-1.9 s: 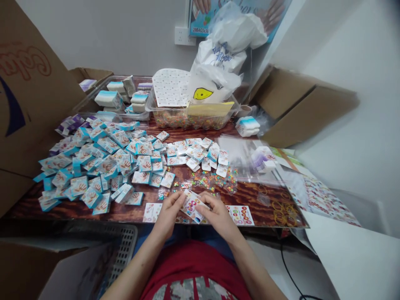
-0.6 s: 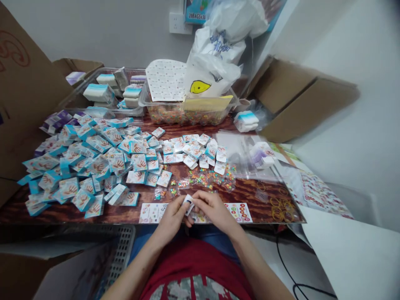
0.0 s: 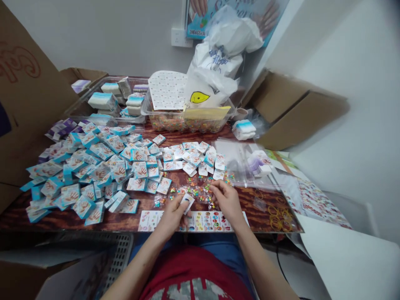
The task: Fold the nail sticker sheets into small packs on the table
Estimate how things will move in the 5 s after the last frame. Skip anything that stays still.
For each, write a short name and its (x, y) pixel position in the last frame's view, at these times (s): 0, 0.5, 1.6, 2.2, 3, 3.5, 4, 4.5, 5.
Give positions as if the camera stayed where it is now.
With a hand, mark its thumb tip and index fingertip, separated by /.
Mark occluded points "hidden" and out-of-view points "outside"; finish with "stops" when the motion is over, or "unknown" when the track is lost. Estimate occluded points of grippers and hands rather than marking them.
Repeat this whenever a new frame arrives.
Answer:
nail sticker sheet: (187, 203) (196, 184) (210, 180) (207, 171) hidden hidden hidden hidden hidden
small white and blue box: hidden hidden (193, 160) (189, 169) (194, 179) (200, 183) (201, 186) (203, 184) (205, 187)
tiny bag of colorful beads: (208, 190) (198, 181) (211, 180) (206, 172) hidden hidden hidden hidden hidden
left hand: (193, 200)/(191, 203) (196, 178)/(199, 185) (196, 162)/(189, 152) (187, 162)/(189, 172) (191, 170)/(193, 183) (199, 176)/(198, 178) (202, 181)/(200, 176) (201, 181)/(200, 174) (205, 185)/(201, 170)
right hand: (208, 186)/(210, 190) (198, 182)/(200, 188) (216, 174)/(218, 179) (210, 166)/(212, 172) (198, 172)/(200, 179) (203, 170)/(205, 174) (204, 174)/(207, 174) (206, 173)/(205, 172) (206, 175)/(210, 179)

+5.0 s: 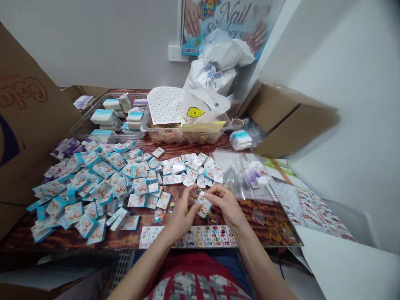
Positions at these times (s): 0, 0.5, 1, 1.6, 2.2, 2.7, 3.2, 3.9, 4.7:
small white and blue box: (203, 205) (199, 208) (106, 154) hidden hidden hidden hidden hidden hidden
nail sticker sheet: hidden hidden hidden hidden hidden hidden (189, 236) (191, 238) (202, 215)
left hand: (203, 204)/(199, 187) (199, 203)/(205, 196) (122, 160)/(122, 149) (185, 209)/(189, 209) (189, 170)/(188, 163) (195, 184)/(191, 173) (174, 197)/(178, 193) (179, 235)/(181, 230) (185, 212)/(188, 202)
right hand: (204, 193)/(208, 196) (203, 198)/(201, 201) (202, 202)/(201, 206) (199, 206)/(199, 200) (198, 209)/(195, 210) (199, 209)/(195, 210) (202, 205)/(199, 206) (202, 233)/(206, 233) (209, 212)/(211, 222)

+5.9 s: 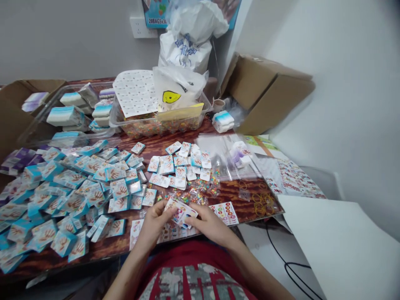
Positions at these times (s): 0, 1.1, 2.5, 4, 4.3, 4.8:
nail sticker sheet: (181, 212) (181, 207) (184, 209) (180, 203) hidden hidden
small white and blue box: hidden hidden (164, 181) (175, 206) (176, 206) (177, 209)
tiny bag of colorful beads: hidden (213, 190) (187, 209) hidden hidden hidden
left hand: (177, 207)/(178, 209) (184, 207)/(181, 219) (155, 188)/(165, 179) (173, 206)/(178, 207) (175, 204)/(180, 203) (177, 207)/(180, 209)
right hand: (185, 214)/(187, 219) (217, 192)/(217, 193) (187, 210)/(194, 211) (181, 202)/(187, 204) (179, 199)/(185, 202) (177, 208)/(183, 212)

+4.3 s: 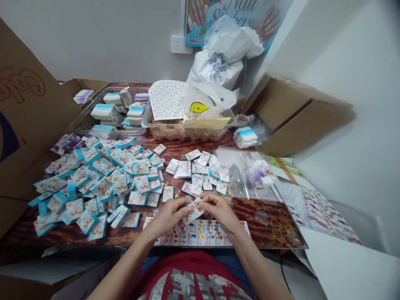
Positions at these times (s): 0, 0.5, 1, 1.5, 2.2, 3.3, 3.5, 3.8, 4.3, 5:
small white and blue box: (194, 210) (194, 213) (196, 212) (197, 206) (197, 212) (193, 222) (181, 207) (104, 155) hidden hidden
nail sticker sheet: hidden hidden hidden hidden hidden hidden hidden (192, 233) (193, 236) (197, 207)
left hand: (193, 208)/(197, 208) (195, 211)/(196, 214) (196, 215)/(198, 213) (193, 207)/(194, 190) (197, 210)/(196, 200) (193, 219)/(196, 207) (174, 203)/(178, 194) (123, 169)/(114, 151) (185, 226)/(187, 225) (194, 215)/(197, 204)
right hand: (198, 204)/(202, 208) (197, 211)/(200, 218) (198, 209)/(201, 217) (203, 199)/(201, 202) (202, 200)/(201, 198) (196, 211)/(194, 215) (196, 208)/(194, 204) (203, 218)/(199, 221) (201, 230)/(203, 230) (204, 209)/(207, 222)

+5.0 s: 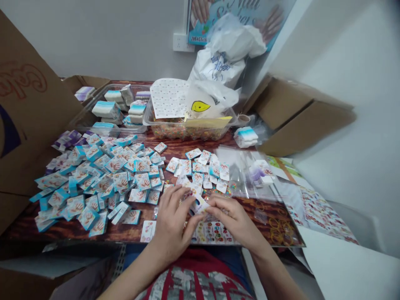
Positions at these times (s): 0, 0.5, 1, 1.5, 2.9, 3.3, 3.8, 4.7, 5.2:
nail sticker sheet: (199, 204) (192, 224) (190, 216) (190, 214) (193, 206) (204, 210) (208, 213) (200, 201) (201, 200)
small white and blue box: hidden hidden hidden hidden hidden (198, 178) (198, 180) (186, 201) (191, 200)
tiny bag of colorful beads: hidden hidden hidden hidden (196, 209) (205, 210) (211, 213) (202, 200) hidden
left hand: (195, 212)/(199, 202) (186, 213)/(194, 218) (183, 204)/(183, 210) (182, 203)/(185, 208) (199, 207)/(197, 209) (199, 203)/(201, 203) (200, 186)/(197, 170) (187, 209)/(187, 196) (189, 208)/(193, 193)
right hand: (205, 207)/(208, 219) (205, 216)/(197, 223) (194, 219)/(192, 218) (196, 215)/(191, 209) (201, 204)/(200, 205) (207, 208)/(211, 210) (211, 209)/(216, 213) (202, 197)/(208, 201) (202, 200)/(207, 205)

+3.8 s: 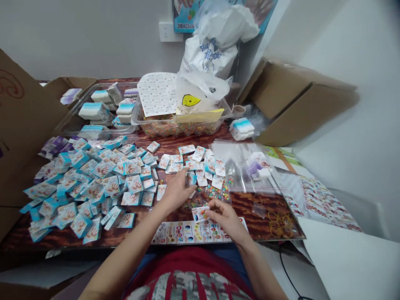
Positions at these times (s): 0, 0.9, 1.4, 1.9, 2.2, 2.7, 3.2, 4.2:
nail sticker sheet: (201, 214) (192, 202) (193, 201) (192, 202) hidden hidden hidden hidden
small white and blue box: (191, 179) (177, 203) (183, 202) (184, 203) (189, 200) (190, 199) (187, 201) (187, 211)
tiny bag of colorful beads: (204, 213) (194, 201) hidden hidden hidden hidden hidden hidden
left hand: (193, 186)/(190, 169) (180, 211)/(179, 197) (182, 209)/(185, 194) (182, 209)/(188, 195) (189, 208)/(191, 191) (188, 202)/(189, 191) (189, 203)/(187, 187) (190, 215)/(184, 198)
right hand: (203, 209)/(209, 212) (193, 198)/(201, 202) (194, 201)/(199, 206) (193, 202)/(193, 206) (194, 195)/(196, 201) (195, 191)/(195, 193) (192, 195)/(192, 193) (189, 202)/(193, 204)

